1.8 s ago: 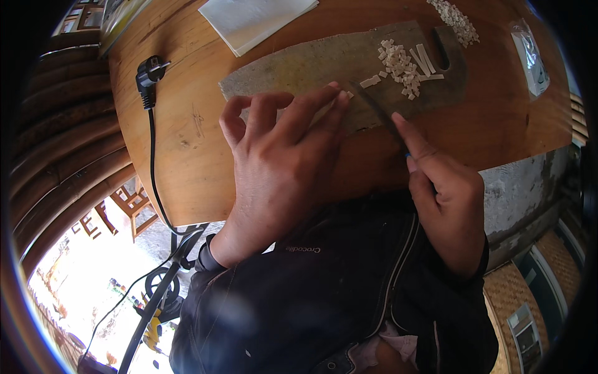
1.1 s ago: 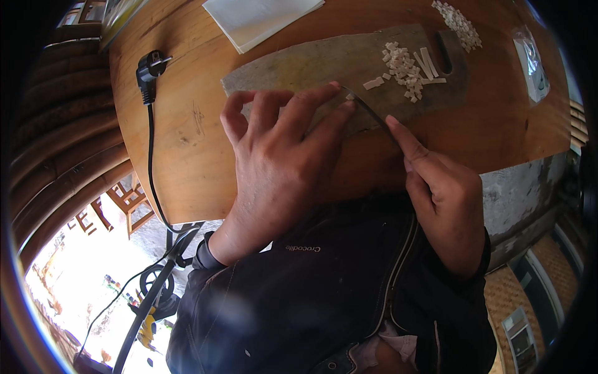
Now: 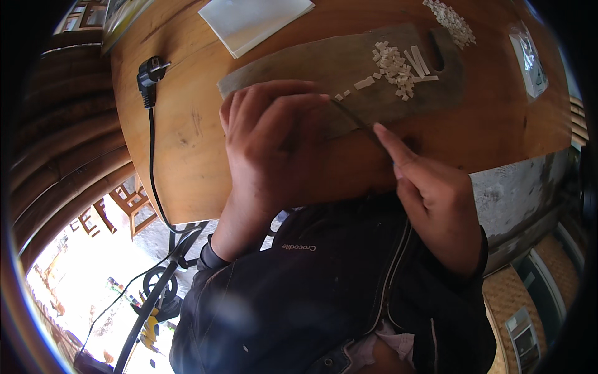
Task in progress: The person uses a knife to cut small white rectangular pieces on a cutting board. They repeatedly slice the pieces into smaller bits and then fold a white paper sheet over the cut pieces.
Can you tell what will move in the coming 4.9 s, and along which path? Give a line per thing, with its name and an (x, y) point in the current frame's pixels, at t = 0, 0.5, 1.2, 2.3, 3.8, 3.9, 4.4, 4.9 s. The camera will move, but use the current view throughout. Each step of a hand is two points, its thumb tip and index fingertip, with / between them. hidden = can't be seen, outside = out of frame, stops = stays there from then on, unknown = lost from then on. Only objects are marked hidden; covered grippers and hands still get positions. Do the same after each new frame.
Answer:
knife with blue and black handle: (370, 133) (450, 105) (473, 122) (409, 114) (396, 123) (394, 123) (396, 122) (388, 121)
thin white strip: (426, 79) (426, 79) hidden (350, 92) (348, 93) stops
left hand: (308, 112)/(321, 100) (348, 110)/(364, 94) (408, 70)/(417, 60) (342, 99)/(341, 91) (335, 119)/(354, 92) stops
right hand: (405, 174)/(380, 125) (458, 139)/(454, 97) (477, 148)/(476, 113) (423, 146)/(413, 95) (418, 161)/(400, 113) (417, 167)/(399, 114) (421, 162)/(399, 114) (411, 166)/(392, 113)

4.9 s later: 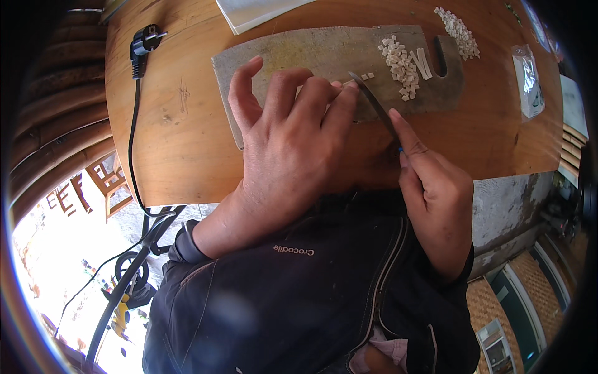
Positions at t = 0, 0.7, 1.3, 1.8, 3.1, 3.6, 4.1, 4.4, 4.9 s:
knife with blue and black handle: (385, 119) (390, 116) (381, 119) (380, 122) (374, 123) (374, 119) (372, 119) (426, 110) (460, 97)
left hand: (327, 111)/(351, 87) (319, 113)/(347, 89) (316, 115)/(344, 91) (310, 119)/(341, 93) (304, 126)/(335, 93) (307, 120)/(335, 91) (302, 104)/(323, 82) (314, 100)/(337, 81) (407, 53)/(404, 36)
right hand: (403, 168)/(392, 111) (411, 162)/(396, 110) (404, 165)/(386, 111) (398, 171)/(387, 114) (394, 173)/(380, 114) (399, 163)/(379, 111) (397, 161)/(381, 111) (436, 145)/(434, 97) (457, 128)/(456, 89)

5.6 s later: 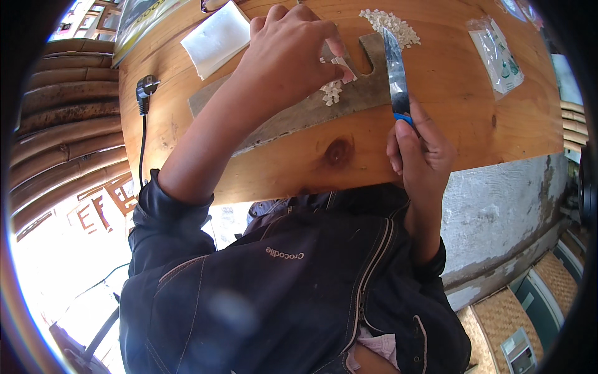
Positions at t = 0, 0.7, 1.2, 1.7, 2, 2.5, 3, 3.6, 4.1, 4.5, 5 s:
knife with blue and black handle: (399, 90) (384, 94) (342, 112) (329, 113) (326, 112) (327, 112) (328, 119) (326, 123) stops
thin white strip: hidden (289, 59) (290, 97) (297, 94) (296, 96) (295, 100) (294, 102) (290, 105) stops
left hand: (334, 59)/(329, 42) (296, 63)/(286, 57) (286, 107)/(275, 105) (292, 115)/(294, 98) (294, 116)/(298, 98) (293, 121)/(296, 100) (285, 119)/(296, 101) (281, 124)/(293, 104) (284, 123)/(293, 105) (281, 123)/(289, 105) (278, 121)/(289, 104)
right hand: (397, 123)/(395, 87) (384, 130)/(380, 90) (359, 152)/(342, 97) (359, 147)/(325, 101) (361, 152)/(324, 102) (358, 162)/(326, 109) (356, 166)/(327, 110) (355, 167)/(325, 110) (358, 162)/(323, 113) (357, 161)/(324, 113) (350, 167)/(320, 112)

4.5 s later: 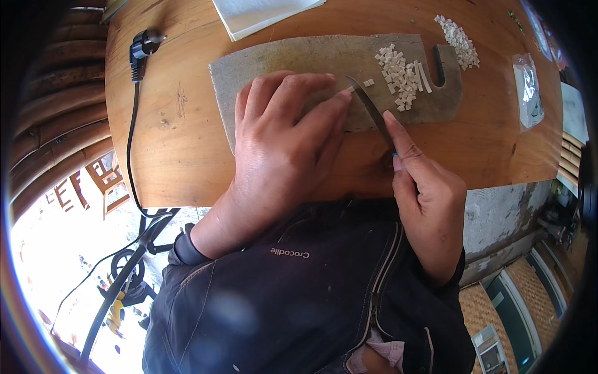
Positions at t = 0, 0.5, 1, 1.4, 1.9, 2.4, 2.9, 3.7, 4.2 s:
knife with blue and black handle: (379, 122) (377, 122) (378, 122) (375, 125) (375, 124) (369, 128) (375, 131) (431, 116) (461, 109)
left hand: (327, 112)/(346, 95) (324, 110)/(345, 93) (321, 115)/(339, 97) (323, 114)/(340, 96) (319, 116)/(335, 99) (319, 113)/(333, 98) (315, 115)/(332, 97) (319, 103)/(344, 86) (400, 70)/(402, 43)
right hand: (402, 168)/(386, 114) (394, 173)/(384, 113) (402, 167)/(383, 112) (392, 172)/(382, 114) (397, 170)/(381, 115) (387, 175)/(376, 117) (397, 176)/(384, 126) (436, 153)/(439, 109) (456, 137)/(461, 102)

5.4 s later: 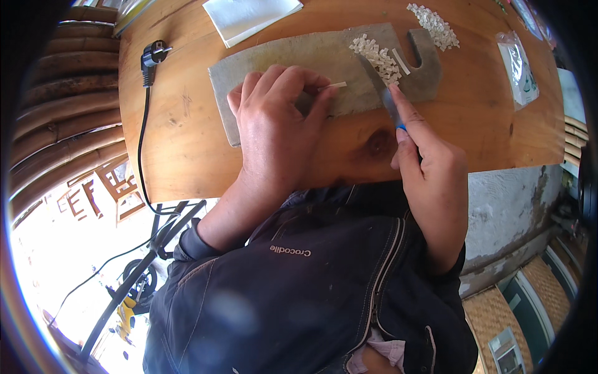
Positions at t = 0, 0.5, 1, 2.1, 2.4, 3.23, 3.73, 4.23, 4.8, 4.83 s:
knife with blue and black handle: (389, 101) (367, 109) (364, 107) (364, 113) (361, 113) (359, 114) (357, 118) stops
thin white strip: (332, 86) (333, 86) (330, 90) (328, 92) (325, 92) (323, 95) (322, 96) stops
left hand: (327, 94)/(320, 86) (327, 103)/(338, 86) (326, 116)/(335, 93) (321, 119)/(330, 95) (311, 115)/(326, 95) (308, 116)/(322, 100) stops
right hand: (400, 139)/(393, 87) (386, 154)/(370, 99) (382, 156)/(368, 101) (393, 159)/(368, 104) (391, 158)/(364, 105) (391, 157)/(361, 107) (389, 160)/(360, 111) stops

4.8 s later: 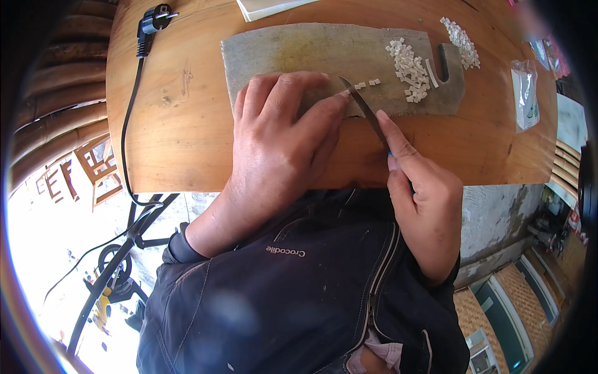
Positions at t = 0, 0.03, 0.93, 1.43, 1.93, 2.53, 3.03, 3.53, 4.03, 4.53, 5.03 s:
knife with blue and black handle: (375, 122) (374, 121) (367, 121) (368, 124) (418, 111) (467, 122) (462, 123) (384, 107) (408, 116) (397, 123) (393, 121)
thin white strip: (431, 73) (431, 73) (431, 73) (431, 73) (431, 73) (425, 79) (391, 74) (345, 71) (366, 94) stops
left hand: (321, 112)/(340, 97) (321, 111)/(341, 97) (320, 110)/(337, 95) (308, 100)/(326, 85) (324, 101)/(342, 84) (420, 88)/(416, 72) (429, 70)/(426, 61) (327, 75)/(321, 71) (346, 100)/(354, 89) (349, 109)/(369, 94) (348, 110)/(370, 95)
right hand: (399, 167)/(379, 114) (398, 167)/(379, 114) (394, 168)/(372, 115) (389, 166)/(375, 114) (425, 144)/(425, 99) (465, 150)/(473, 115) (460, 153)/(468, 118) (395, 141)/(391, 94) (421, 147)/(416, 102) (407, 160)/(405, 112) (399, 167)/(402, 112)

